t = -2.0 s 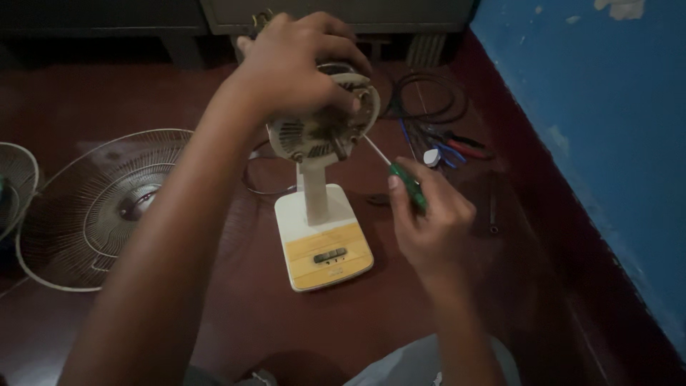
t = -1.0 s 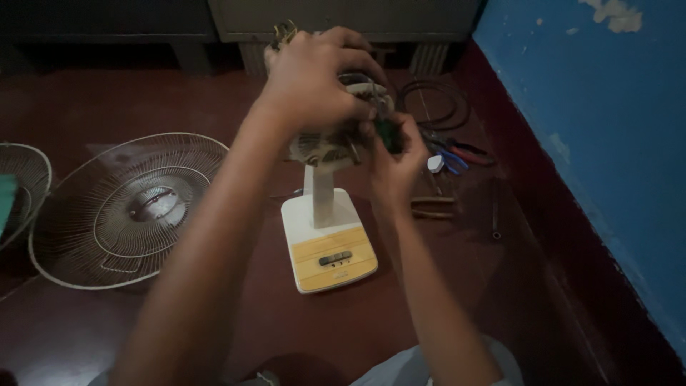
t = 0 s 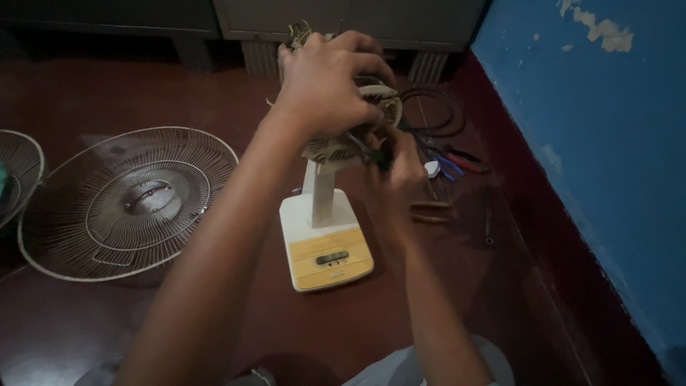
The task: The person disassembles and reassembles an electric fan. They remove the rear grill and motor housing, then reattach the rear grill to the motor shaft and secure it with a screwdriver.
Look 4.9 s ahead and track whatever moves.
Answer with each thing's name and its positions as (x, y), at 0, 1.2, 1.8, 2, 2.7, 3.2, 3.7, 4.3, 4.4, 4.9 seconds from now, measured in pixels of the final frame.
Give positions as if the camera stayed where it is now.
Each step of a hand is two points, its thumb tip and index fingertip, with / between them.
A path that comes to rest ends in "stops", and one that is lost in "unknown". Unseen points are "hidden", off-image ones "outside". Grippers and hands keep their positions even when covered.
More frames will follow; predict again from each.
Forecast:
green-handled screwdriver: (374, 155) (401, 140) (415, 155) (428, 140) (432, 119) (417, 147) (424, 120) (419, 95) (419, 95) (415, 90)
left hand: (375, 124)/(385, 85) (374, 117)/(386, 86) (374, 102)/(378, 75) (379, 96)/(369, 74) (388, 109)/(383, 80) (377, 107)/(380, 80) (382, 96)/(363, 56) (336, 92)/(296, 44) (336, 94)/(294, 45) (352, 88)/(302, 25)
right hand: (370, 136)/(383, 130) (370, 132)/(382, 135) (394, 136)/(398, 140) (406, 133)/(408, 131) (417, 107)/(414, 102) (404, 134)/(409, 127) (412, 108)/(410, 104) (410, 85)/(400, 79) (409, 85)/(400, 80) (405, 76)/(401, 75)

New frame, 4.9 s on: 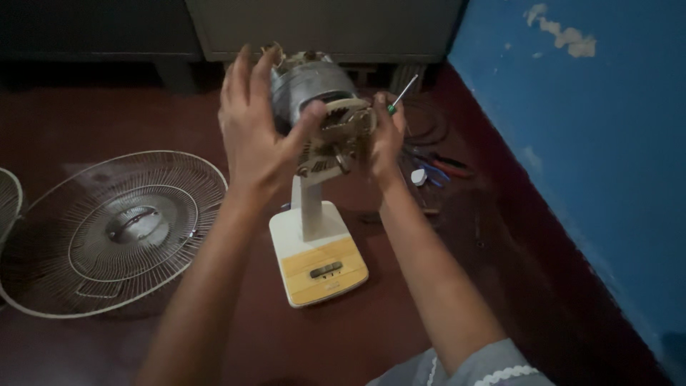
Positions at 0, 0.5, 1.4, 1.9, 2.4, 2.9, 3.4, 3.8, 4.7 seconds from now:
green-handled screwdriver: (394, 105) (418, 143) (377, 162) (393, 141) (385, 155) (387, 150) (387, 153) (387, 156) (329, 177)
white and yellow table fan body with exposed motor: (312, 182) (320, 187) (320, 187) (315, 188) (314, 189) (310, 188) (309, 188) (308, 189) (294, 187)
left hand: (329, 109)/(276, 50) (364, 133)/(360, 85) (354, 137)/(361, 87) (349, 135)/(358, 87) (349, 136)/(356, 87) (351, 135)/(354, 86) (350, 136)/(358, 91) (347, 136)/(358, 95) (350, 105)/(348, 91)
right hand: (384, 93)/(379, 92) (402, 132)/(404, 126) (359, 149)/(368, 142) (354, 146)/(361, 149) (353, 148)/(359, 150) (358, 144)/(359, 157) (361, 143)/(356, 153) (359, 145)/(358, 156) (326, 172)/(330, 168)

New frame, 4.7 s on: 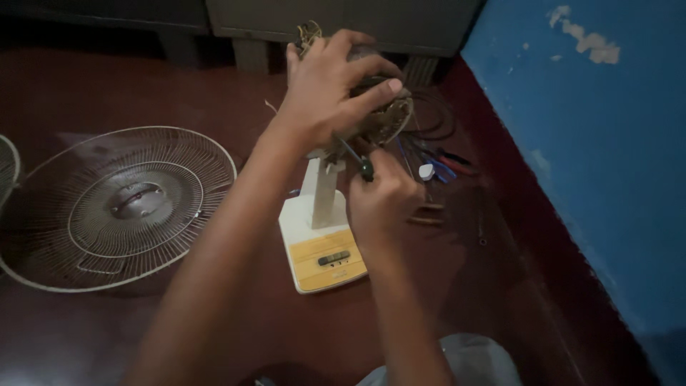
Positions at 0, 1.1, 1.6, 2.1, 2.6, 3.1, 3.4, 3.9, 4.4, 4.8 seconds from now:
green-handled screwdriver: (362, 164) (379, 138) (396, 189) (392, 185) (394, 182) (385, 166) (380, 160) (396, 172) (376, 174) (373, 171)
left hand: (397, 91)/(390, 76) (385, 76)/(385, 74) stops
right hand: (359, 159)/(365, 156) (373, 132)/(377, 122) (382, 189)/(397, 173) (382, 179)/(389, 172) (379, 164)/(392, 170) (372, 168)/(381, 160) (368, 158)/(375, 163) (401, 175)/(390, 171) (368, 180)/(372, 167) (365, 176)/(370, 161)

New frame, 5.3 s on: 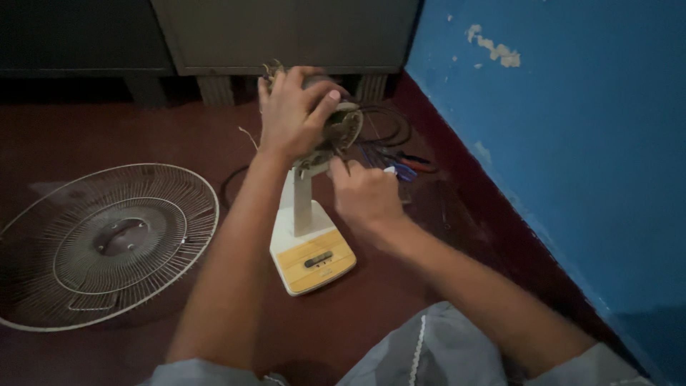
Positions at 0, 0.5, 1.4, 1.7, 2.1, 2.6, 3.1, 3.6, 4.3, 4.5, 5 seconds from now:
green-handled screwdriver: (341, 163) (344, 183) (346, 182) (343, 178) (354, 179) (342, 177) (340, 181) (342, 173) (351, 175) (351, 175) (346, 174)
right hand: (337, 175)/(336, 160) (340, 168)/(340, 169) (346, 187)/(353, 183) (341, 183)/(348, 179) (345, 184)/(341, 172) (340, 186)/(343, 176) (337, 184)/(343, 177) (345, 185)/(343, 175) (353, 185)/(341, 172) stops

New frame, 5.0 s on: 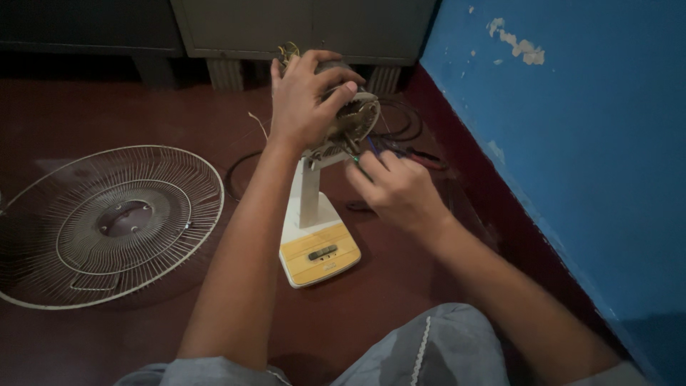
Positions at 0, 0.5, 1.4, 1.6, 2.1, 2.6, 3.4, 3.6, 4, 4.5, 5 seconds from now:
green-handled screwdriver: (359, 163) (354, 154) (369, 180) (363, 170) (360, 170) (361, 167) (353, 149) (353, 158) (363, 175) (359, 168) (360, 170)
right hand: (364, 174)/(357, 166) (356, 168)/(353, 162) (359, 177)/(366, 168) (357, 165)/(362, 161) (355, 160)/(357, 157) (357, 161)/(360, 160) (352, 168)/(354, 159) (348, 153)/(349, 155) (361, 180)/(360, 165) (355, 172)/(352, 155) (352, 171)/(351, 156)

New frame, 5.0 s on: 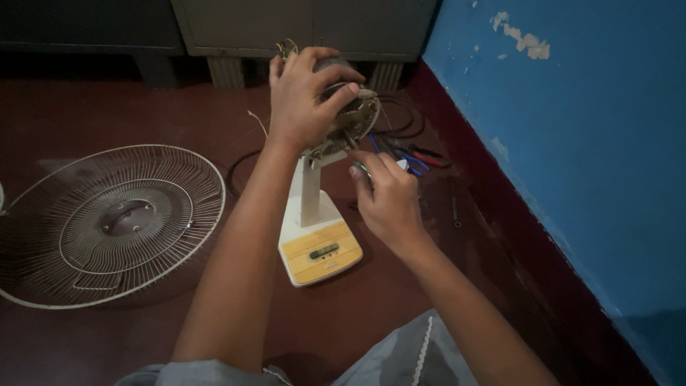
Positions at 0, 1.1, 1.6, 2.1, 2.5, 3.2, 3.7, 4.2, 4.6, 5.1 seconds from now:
green-handled screwdriver: (361, 167) (363, 170) (361, 172) (371, 162) (375, 157) (370, 157) (362, 158) (361, 155) (357, 154) (353, 159)
right hand: (353, 169)/(352, 154) (361, 145)/(358, 146) (357, 179)/(359, 159) (357, 171)/(353, 145) (359, 167)/(356, 145) (353, 167)/(354, 151) (353, 168)/(350, 147) (351, 167)/(353, 148) (361, 175)/(353, 147) (355, 156)/(359, 158)

